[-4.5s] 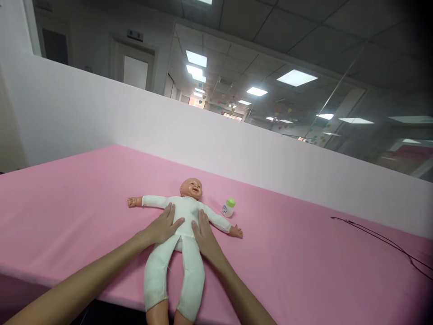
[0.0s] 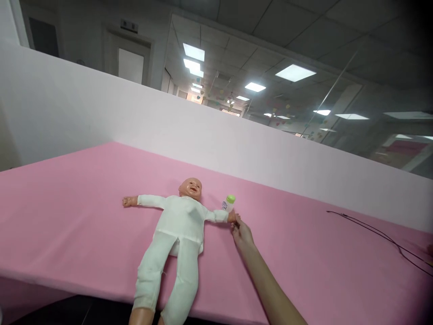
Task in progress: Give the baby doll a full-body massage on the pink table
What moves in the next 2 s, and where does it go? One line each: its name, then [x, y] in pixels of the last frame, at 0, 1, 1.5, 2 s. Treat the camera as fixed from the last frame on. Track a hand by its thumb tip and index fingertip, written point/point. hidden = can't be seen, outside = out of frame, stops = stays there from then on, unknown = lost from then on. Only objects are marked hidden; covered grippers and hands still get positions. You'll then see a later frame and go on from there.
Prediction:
right hand: [234, 210]/[236, 215] [231, 206]/[231, 213] [201, 210]/[198, 216] [233, 202]/[230, 205]

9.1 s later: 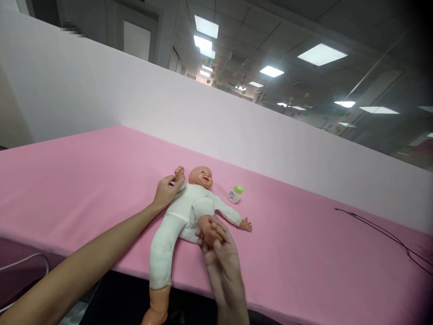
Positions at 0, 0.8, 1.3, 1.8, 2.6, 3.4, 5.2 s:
left hand: [181, 178]/[178, 185] [178, 176]/[175, 183] [169, 169]/[169, 177] [168, 168]/[168, 180] [164, 168]/[166, 179] [164, 169]/[165, 179] [167, 170]/[165, 182]
right hand: [211, 235]/[209, 218] [199, 235]/[198, 220] [225, 246]/[218, 227] [221, 263]/[208, 249] [221, 261]/[215, 245] [215, 271]/[211, 255] [208, 306]/[211, 273]

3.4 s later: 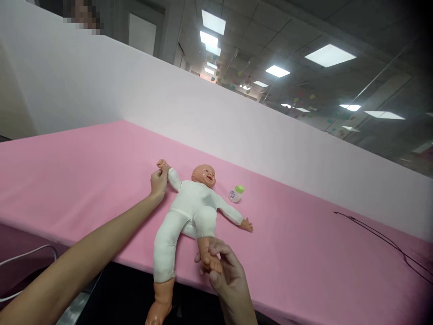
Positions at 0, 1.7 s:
right hand: [218, 267]/[214, 252] [213, 300]/[215, 269]

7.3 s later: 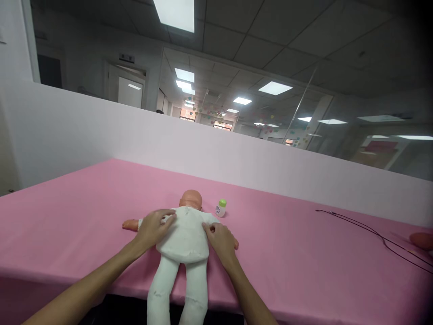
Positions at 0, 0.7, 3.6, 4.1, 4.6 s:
left hand: [177, 215]/[179, 214] [194, 226]/[192, 214] [184, 200]/[185, 202] [187, 210]/[187, 215] unknown
right hand: [205, 220]/[206, 231] [208, 207]/[203, 210] [204, 215]/[208, 204] [200, 212]/[195, 216] [198, 223]/[193, 218]

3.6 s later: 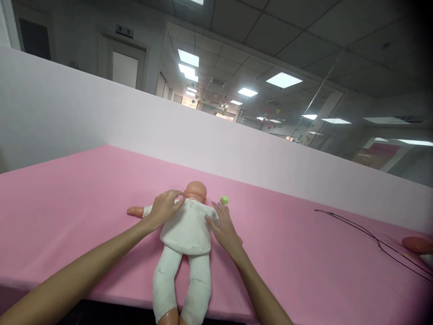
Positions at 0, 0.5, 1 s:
left hand: [185, 197]/[186, 200] [187, 207]/[187, 213] unknown
right hand: [206, 215]/[210, 203] [201, 211]/[196, 215] [199, 223]/[194, 217]

